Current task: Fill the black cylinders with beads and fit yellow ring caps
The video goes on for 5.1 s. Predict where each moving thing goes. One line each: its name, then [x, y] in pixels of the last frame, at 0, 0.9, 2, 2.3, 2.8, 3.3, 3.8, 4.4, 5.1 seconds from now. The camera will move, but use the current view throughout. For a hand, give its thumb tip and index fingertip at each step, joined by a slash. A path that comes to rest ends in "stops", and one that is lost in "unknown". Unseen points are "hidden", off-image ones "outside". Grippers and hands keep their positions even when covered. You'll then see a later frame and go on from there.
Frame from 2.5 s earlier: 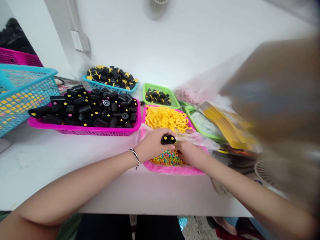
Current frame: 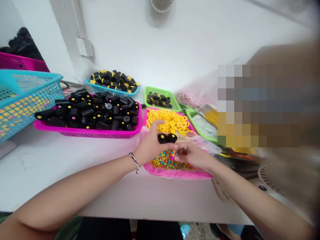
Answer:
small pink scoop: [173, 157] [173, 135] [174, 124] [188, 153] stops
black cylinder with yellow dot: [172, 138] [173, 144] [174, 144] [177, 149] [180, 155] [174, 137] [175, 142] [173, 141] [176, 144]
black cylinder with yellow dot: [162, 138] [165, 142] [165, 143] [167, 147] [169, 153] [161, 135] [163, 138] [161, 139] [159, 132]
yellow ring cap: hidden hidden hidden hidden hidden [188, 130] [184, 142] [184, 141] [181, 133]
yellow ring cap: hidden hidden hidden hidden hidden [183, 138] [185, 156] [184, 157] [182, 145]
left hand: [178, 146]/[166, 123] [179, 152]/[171, 128] [179, 152]/[169, 125] [182, 161]/[176, 136] [183, 168]/[182, 151] [179, 147]/[170, 134] [184, 153]/[179, 140] [181, 149]/[179, 139] [181, 133]/[178, 114]
right hand: [173, 158]/[173, 156] [181, 135]/[170, 137] [178, 127]/[177, 121] [193, 146]/[187, 143] [176, 133]/[173, 130] [192, 127]/[186, 124] [185, 140]/[181, 134] [184, 138]/[182, 133] [172, 148]/[180, 126]

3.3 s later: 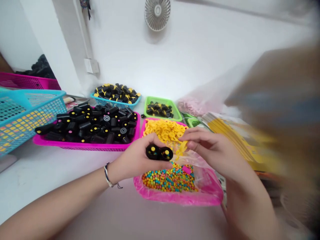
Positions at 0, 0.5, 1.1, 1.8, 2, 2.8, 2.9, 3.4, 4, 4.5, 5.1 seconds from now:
black cylinder with yellow dot: [166, 154] [166, 160] [164, 159] [165, 165] [162, 167] [158, 146] [158, 146] [167, 146] hidden hidden hidden
black cylinder with yellow dot: [153, 151] [153, 156] [151, 157] [145, 151] [144, 151] [144, 148] [146, 147] [148, 150] [150, 153] [153, 153] [156, 166]
yellow ring cap: [182, 146] [175, 162] [174, 161] [171, 152] [170, 158] [165, 149] [165, 148] [177, 148] hidden hidden hidden
yellow ring cap: [178, 154] [178, 179] [176, 180] [174, 165] [170, 170] [172, 177] [173, 177] [175, 182] [175, 182] [170, 169] [165, 157]
left hand: [172, 167]/[163, 150] [175, 176]/[171, 158] [173, 170]/[171, 157] [168, 153]/[168, 129] [164, 147]/[169, 134] [168, 153]/[158, 120] [168, 154]/[160, 120] [169, 158]/[171, 137] [170, 164]/[167, 142] [166, 158]/[162, 129] [174, 179]/[165, 142]
right hand: [187, 142]/[180, 139] [176, 160]/[172, 152] [174, 158]/[173, 151] [162, 168]/[168, 144] [168, 165]/[166, 148] [166, 150]/[158, 151] [163, 149]/[160, 160] [174, 147]/[170, 158] [172, 112]/[172, 119] [173, 176]/[176, 176] [184, 171]/[184, 186]

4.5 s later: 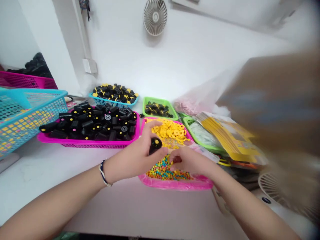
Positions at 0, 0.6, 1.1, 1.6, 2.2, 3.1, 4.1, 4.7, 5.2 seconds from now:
black cylinder with yellow dot: [155, 145] [159, 153] [160, 160] [163, 159] [166, 162] [163, 158] [170, 166] [164, 138] hidden
yellow ring cap: [170, 158] [166, 148] [161, 154] [161, 148] [164, 152] [162, 146] [169, 155] [164, 132] hidden
left hand: [167, 148]/[162, 125] [174, 163]/[166, 134] [155, 146]/[156, 134] [162, 143]/[161, 137] [164, 141]/[163, 137] [157, 134]/[163, 135] [166, 145]/[162, 138] [120, 106]/[120, 97] [108, 133]/[110, 127]
right hand: [171, 167]/[174, 167] [181, 158]/[182, 166] [171, 163]/[169, 161] [166, 163]/[160, 145] [170, 166]/[162, 150] [166, 165]/[180, 152] [177, 165]/[170, 150] [165, 140]/[163, 129] [126, 111]/[126, 106]

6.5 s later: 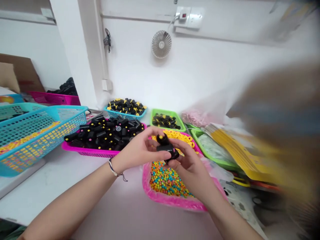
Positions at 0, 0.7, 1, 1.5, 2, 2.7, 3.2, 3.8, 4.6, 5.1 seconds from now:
small pink scoop: hidden hidden hidden hidden hidden hidden [184, 180] [186, 167] [184, 177] [184, 182]
black cylinder with pink dot: [171, 155] [176, 160] [174, 158] [174, 170] [179, 174] [175, 164] [176, 165] [178, 172] [178, 170] [177, 167]
black cylinder with yellow dot: [162, 139] [162, 151] [161, 154] [160, 163] [168, 170] [167, 163] [167, 164] [169, 169] [169, 167] [168, 166]
black cylinder with yellow dot: [164, 149] [185, 158] [184, 154] [171, 150] [171, 156] [165, 151] [166, 151] [170, 155] [169, 154] [167, 152]
left hand: [171, 156]/[165, 140] [174, 159]/[169, 154] [177, 168]/[172, 150] [177, 189]/[178, 170] [180, 185]/[179, 171] [179, 172]/[175, 164] [181, 178]/[178, 164] [182, 186]/[181, 167] [182, 182]/[179, 167] [181, 179]/[179, 165]
right hand: [168, 159]/[169, 142] [182, 162]/[170, 153] [180, 161]/[173, 143] [178, 154]/[178, 148] unknown

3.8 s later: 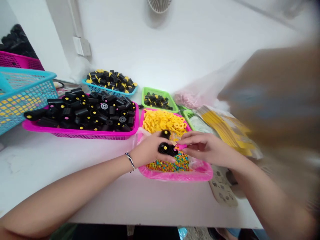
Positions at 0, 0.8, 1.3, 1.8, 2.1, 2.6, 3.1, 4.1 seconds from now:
small pink scoop: [182, 146] [178, 155] [176, 159] [177, 145] [172, 142] [187, 150] [188, 155] [188, 155]
black cylinder with pink dot: [173, 151] [173, 149] [173, 146] [172, 149] [172, 149] [171, 142] [172, 147] [173, 145]
black cylinder with yellow dot: [164, 148] [164, 147] [163, 145] [164, 147] [164, 147] [162, 143] [162, 147] [158, 141]
black cylinder with yellow dot: [165, 135] [164, 134] [163, 132] [164, 134] [164, 134] [161, 130] [163, 133] [163, 123]
left hand: [177, 163]/[175, 146] [177, 160]/[174, 146] [177, 157]/[174, 144] [177, 160]/[171, 149] [177, 159]/[170, 148] [176, 152]/[171, 140] [176, 155]/[171, 144] [181, 155]/[174, 141]
right hand: [185, 150]/[175, 146] [175, 162]/[173, 164] [176, 160]/[176, 157] [179, 147]/[175, 144] [178, 142]/[169, 140] [192, 140]/[183, 136] [179, 136]/[177, 136] [170, 153]/[174, 134]

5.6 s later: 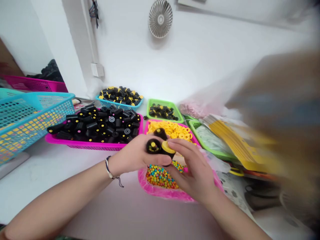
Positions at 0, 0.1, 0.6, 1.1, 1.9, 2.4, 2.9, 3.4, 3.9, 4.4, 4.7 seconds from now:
black cylinder with pink dot: [167, 154] [167, 158] [176, 104] hidden hidden hidden hidden hidden hidden hidden hidden
black cylinder with yellow dot: [153, 147] [154, 147] [159, 153] [152, 144] [157, 154] [159, 157] [160, 166] [160, 155] [160, 158] [162, 163] [174, 148]
black cylinder with yellow dot: [160, 134] [161, 136] [161, 140] [154, 131] [158, 138] [160, 140] [166, 140] [159, 133] [159, 134] [164, 138] [153, 127]
yellow ring cap: hidden hidden hidden hidden [160, 151] [161, 153] [166, 161] [163, 144] [163, 146] [162, 154] [173, 138]
left hand: [174, 160]/[170, 155] [174, 161]/[170, 158] [176, 170]/[172, 156] [166, 154]/[166, 143] [178, 167]/[172, 151] [181, 171]/[174, 157] [163, 149]/[167, 164] [156, 131]/[166, 155] [158, 135]/[166, 156] [159, 141]/[167, 154] [158, 129]/[164, 143]
right hand: [166, 166]/[169, 142] [169, 165]/[168, 146] [177, 115]/[179, 97] [170, 145]/[170, 143] [170, 160]/[159, 148] [162, 164]/[159, 148] [164, 169]/[163, 150] [166, 160]/[177, 159] [169, 162]/[170, 143] [167, 165]/[159, 148] [179, 154]/[169, 136]

